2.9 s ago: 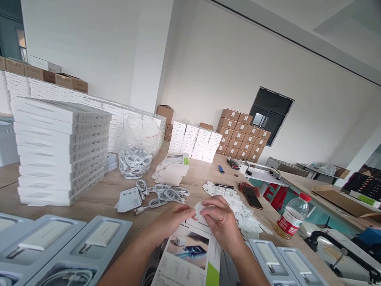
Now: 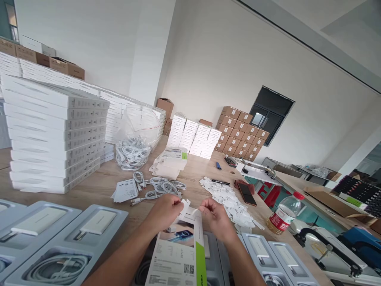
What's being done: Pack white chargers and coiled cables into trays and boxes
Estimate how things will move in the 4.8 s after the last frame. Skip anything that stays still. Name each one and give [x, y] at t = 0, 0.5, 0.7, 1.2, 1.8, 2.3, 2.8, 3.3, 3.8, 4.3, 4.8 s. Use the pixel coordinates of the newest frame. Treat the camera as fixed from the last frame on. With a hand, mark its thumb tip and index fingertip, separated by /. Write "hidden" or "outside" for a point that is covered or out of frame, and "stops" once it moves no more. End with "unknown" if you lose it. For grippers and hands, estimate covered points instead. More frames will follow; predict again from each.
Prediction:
printed white and green retail box: [179, 250] [186, 245] [189, 252] [190, 244] [184, 240] [186, 242] [190, 240] stops
small white hang tab: [185, 207] [188, 203] [190, 203] [192, 208] [191, 208] [194, 208] [196, 210] [198, 210] stops
left hand: [181, 206]/[174, 210] [185, 202]/[174, 208] [189, 202]/[177, 211] [185, 210]/[187, 205] [183, 205]/[185, 203] [188, 205]/[187, 205] [190, 208]/[190, 204] [194, 206]/[190, 206] stops
right hand: [202, 205]/[203, 211] [205, 202]/[202, 203] [194, 208]/[194, 206] [206, 204]/[202, 203] [201, 211]/[193, 212] [202, 209]/[195, 209] [201, 208]/[203, 192] [203, 207]/[205, 196] [207, 209]/[206, 197] [207, 211]/[206, 193] [206, 207]/[207, 197]

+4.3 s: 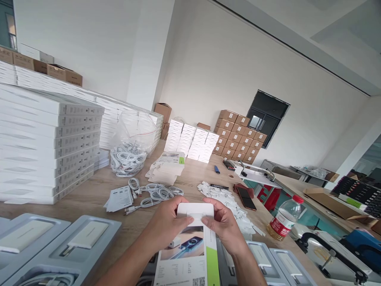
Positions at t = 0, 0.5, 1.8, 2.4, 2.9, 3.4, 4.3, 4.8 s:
printed white and green retail box: [188, 250] [189, 251] [186, 246] [184, 256] [198, 244] [191, 226] [189, 237] [183, 246]
left hand: [190, 218]/[188, 215] [190, 216]/[187, 215] [182, 204]/[183, 207] [184, 213]/[186, 217] [191, 211]/[218, 237] [191, 205]/[194, 206] [189, 199]/[188, 189] [191, 211]/[193, 197]
right hand: [204, 219]/[203, 200] [204, 215]/[204, 204] [208, 207]/[203, 204] [193, 217]/[199, 225] [219, 199]/[215, 214] unknown

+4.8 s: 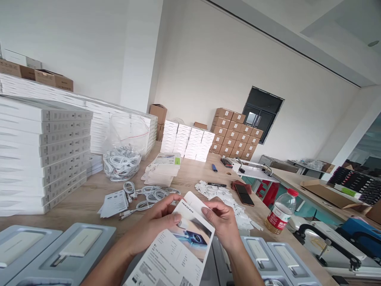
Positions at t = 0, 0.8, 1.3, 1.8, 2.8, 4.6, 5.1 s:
printed white and green retail box: [177, 248] [178, 253] [178, 253] [171, 244] [184, 256] hidden hidden
small white hang tab: hidden [210, 232] [202, 216] [194, 202] hidden hidden hidden
left hand: [184, 213]/[187, 198] [187, 223]/[191, 209] [186, 220]/[191, 204] [178, 203]/[180, 193] [189, 227]/[194, 213] unknown
right hand: [203, 207]/[202, 206] [200, 214]/[202, 221] [199, 220]/[205, 226] [206, 208]/[201, 220] [203, 223]/[201, 224] [114, 205]/[113, 209] [113, 202]/[108, 203]

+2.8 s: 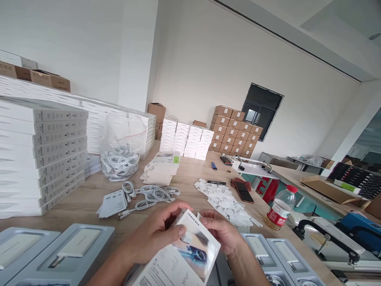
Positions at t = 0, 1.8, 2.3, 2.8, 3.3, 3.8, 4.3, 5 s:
printed white and green retail box: [182, 256] hidden hidden hidden [172, 183] [172, 177] [165, 178] [181, 188]
small white hang tab: hidden hidden hidden hidden [146, 193] hidden hidden [156, 202]
small white instruction leaflet: hidden [103, 212] [99, 211] [132, 180] [201, 169] hidden hidden hidden
plastic tray with charger and cable: [201, 266] [201, 266] [201, 266] [201, 266] [201, 266] [201, 266] [207, 231] [210, 162]
right hand: [201, 222]/[199, 223] [112, 206]/[111, 210] [110, 203]/[105, 204] [138, 171]/[139, 177] [207, 162]/[209, 164] [207, 272]/[190, 226] [218, 239]/[205, 205] [211, 171]/[214, 158]

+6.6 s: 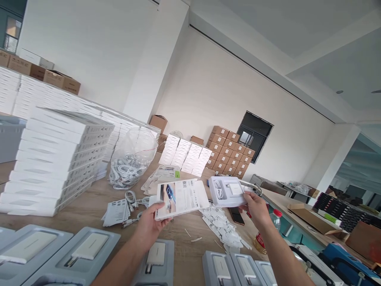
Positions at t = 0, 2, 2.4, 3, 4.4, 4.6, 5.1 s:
printed white and green retail box: [180, 198] [183, 234] [184, 229] [185, 221] [182, 204] [177, 197] [175, 197]
small white instruction leaflet: hidden hidden [214, 238] [234, 242] hidden hidden hidden
plastic tray with charger and cable: [227, 191] [194, 254] [194, 254] [194, 254] [194, 254] [194, 254] [196, 247]
left hand: [167, 204]/[167, 199] [175, 208]/[167, 218] unknown
right hand: [240, 193]/[238, 194] [182, 264]/[168, 240] [221, 252]/[214, 257] [228, 237]/[225, 239] [210, 232]/[208, 226] [202, 270]/[195, 228] [198, 259]/[189, 222]

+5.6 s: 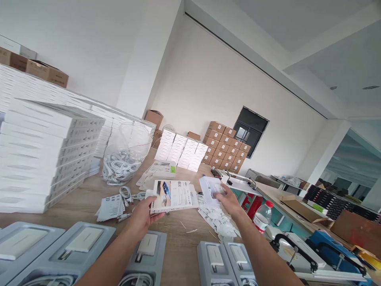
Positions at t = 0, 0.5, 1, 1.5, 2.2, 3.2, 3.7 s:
printed white and green retail box: [174, 195] [176, 196] [177, 195] [185, 216] [177, 241] [178, 253] [179, 254]
small white hang tab: [149, 195] [153, 196] [155, 198] [173, 252] hidden hidden hidden
plastic tray with charger and cable: [212, 191] [202, 190] hidden hidden hidden hidden hidden
left hand: [158, 198]/[159, 196] [163, 199]/[163, 196] [166, 199]/[165, 192] [172, 199]/[172, 191] [178, 209]/[181, 199] [182, 224]/[188, 216] [183, 225]/[189, 205]
right hand: [215, 192]/[219, 184] [205, 195]/[213, 184] [199, 189]/[200, 183] [201, 202]/[204, 186] [208, 206]/[199, 207] [200, 214]/[194, 219] [195, 222]/[199, 221]

